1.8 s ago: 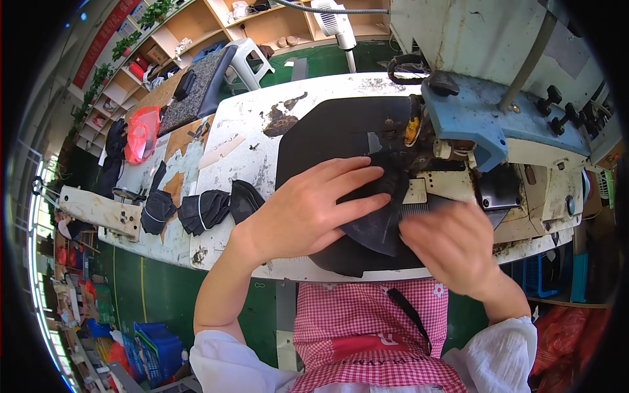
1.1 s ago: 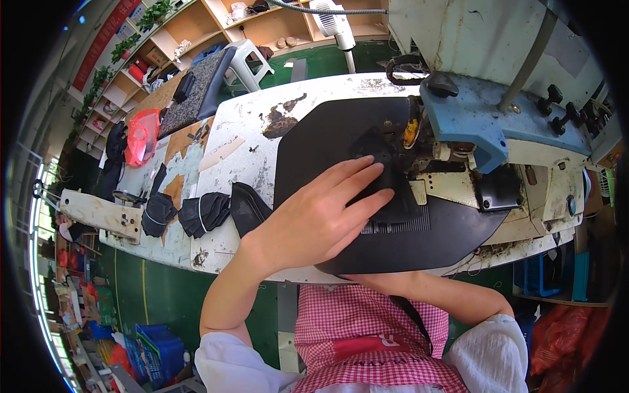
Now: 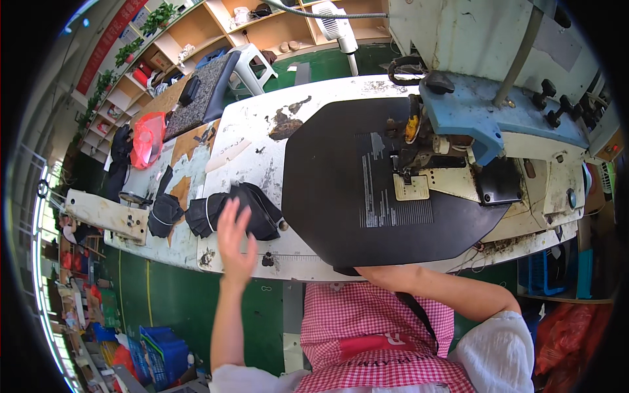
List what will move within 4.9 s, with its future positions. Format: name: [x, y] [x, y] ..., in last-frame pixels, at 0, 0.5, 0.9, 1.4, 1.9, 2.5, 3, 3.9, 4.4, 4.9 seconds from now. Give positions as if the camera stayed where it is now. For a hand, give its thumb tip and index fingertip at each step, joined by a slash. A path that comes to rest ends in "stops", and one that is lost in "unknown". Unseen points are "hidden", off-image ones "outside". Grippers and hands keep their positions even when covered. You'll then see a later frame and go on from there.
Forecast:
black leather piece: hidden [350, 321] [385, 237] [382, 222] [378, 207] [392, 185] [384, 163] [250, 211] stops
black leather piece: hidden hidden hidden hidden hidden hidden hidden hidden [381, 258] [390, 224]
left hand: [250, 238]/[252, 211] [346, 281]/[356, 262] [355, 236]/[387, 200] [355, 228]/[386, 185] [342, 221]/[385, 189] [355, 219]/[390, 178] [350, 198]/[383, 172] [259, 250]/[257, 223] [354, 319]/[362, 315] [354, 216]/[390, 186]
right hand: [354, 264]/[344, 249] [380, 326]/[364, 322] [410, 257]/[392, 236] [413, 232]/[407, 203] [412, 233]/[411, 209] [344, 281]/[343, 254] [347, 274]/[345, 257] [364, 261]/[356, 247] [399, 274]/[373, 267] [419, 232]/[405, 205]

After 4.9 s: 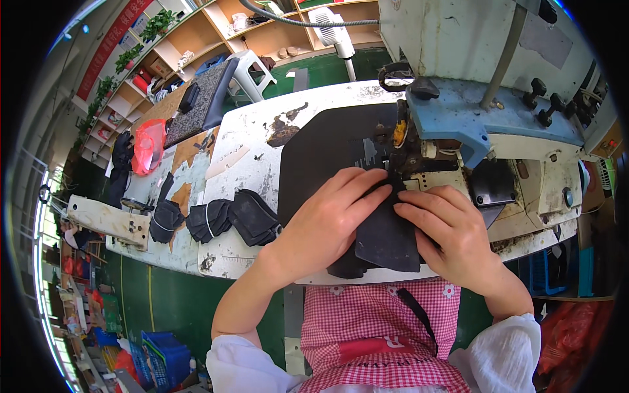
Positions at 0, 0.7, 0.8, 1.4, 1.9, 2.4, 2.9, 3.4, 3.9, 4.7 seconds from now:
black leather piece: [385, 226] [381, 215] [378, 206] [385, 187] [379, 160] [355, 131] [256, 208] stops
black leather piece: hidden hidden hidden hidden hidden [343, 322] [385, 237] [385, 227] [375, 223] [385, 188]
left hand: [352, 219]/[387, 189] [345, 233]/[383, 201] [343, 227]/[381, 195] [353, 220]/[384, 187] [351, 191]/[377, 175] [332, 153]/[356, 135] [334, 268]/[351, 225] [350, 230]/[383, 198] [350, 232]/[391, 207] [349, 219]/[384, 187]
right hand: [416, 234]/[402, 208] [411, 238]/[405, 207] [409, 241]/[405, 212] [343, 280]/[335, 259] [350, 268]/[330, 251] [373, 335]/[353, 338] [408, 266]/[389, 247] [414, 227]/[404, 207] [411, 226]/[406, 206] [345, 294]/[331, 275]

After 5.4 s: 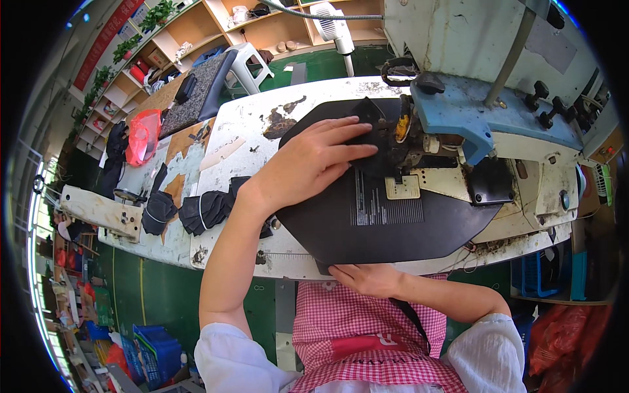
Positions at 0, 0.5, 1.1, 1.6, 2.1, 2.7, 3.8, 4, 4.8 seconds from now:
black leather piece: [374, 140] [251, 202] [251, 202] [251, 202] [251, 202] [251, 202] [251, 202] [251, 202] hidden
black leather piece: hidden hidden hidden [378, 263] [380, 222] [375, 214] [378, 176] [377, 162] [246, 171]
left hand: [337, 165]/[373, 148] [251, 226]/[248, 198] [341, 288]/[352, 274] [345, 297]/[352, 280] [344, 229]/[375, 195] [348, 221]/[380, 186] [347, 211]/[379, 186] [347, 194]/[378, 175] [234, 192]/[241, 168]
right hand: [346, 279]/[331, 267] [345, 275]/[334, 256] [346, 264]/[338, 254] [413, 324]/[413, 325] [409, 227]/[396, 207] [403, 228]/[399, 205] [333, 267]/[326, 248] [337, 264]/[330, 245] [340, 271]/[333, 255]

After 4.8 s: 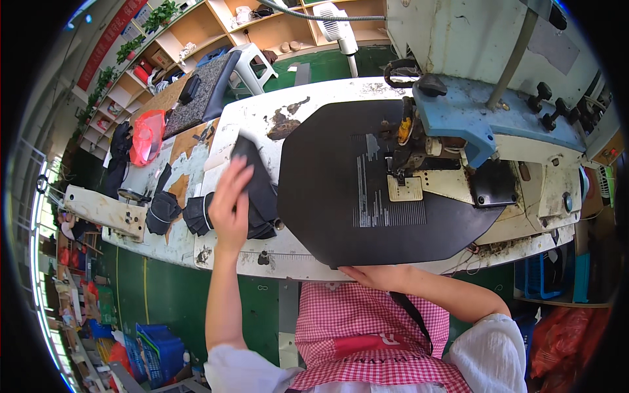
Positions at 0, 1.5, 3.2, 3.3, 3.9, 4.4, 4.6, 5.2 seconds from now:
black leather piece: [252, 172] [254, 199] [254, 199] [254, 199] [254, 199] hidden hidden hidden
black leather piece: hidden [393, 216] [380, 179] [380, 175] [377, 137] [256, 200] stops
left hand: [240, 192]/[247, 168] [353, 214]/[385, 191] [350, 210]/[384, 191] [352, 207]/[385, 188] [345, 162]/[381, 147] [264, 239]/[267, 216] [339, 282]/[346, 269] [347, 225]/[377, 195]
right hand: [345, 271]/[337, 255] [419, 222]/[406, 195] [392, 274]/[388, 265] [380, 296]/[373, 289] [346, 271]/[339, 255] [353, 260]/[348, 246] [355, 258]/[348, 249] [409, 259]/[390, 219]

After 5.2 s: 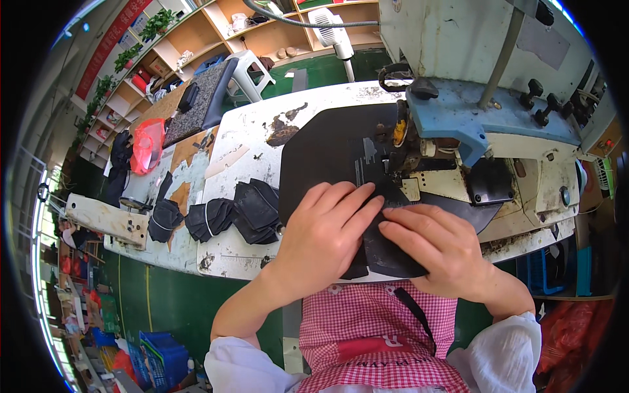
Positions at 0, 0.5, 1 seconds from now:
black leather piece: [387, 232] [377, 222] [378, 219]
left hand: [347, 229]/[375, 198] [341, 206]/[373, 182] [348, 219]/[382, 190]
right hand: [409, 259]/[388, 221] [409, 231]/[396, 207] [407, 232]/[398, 205]

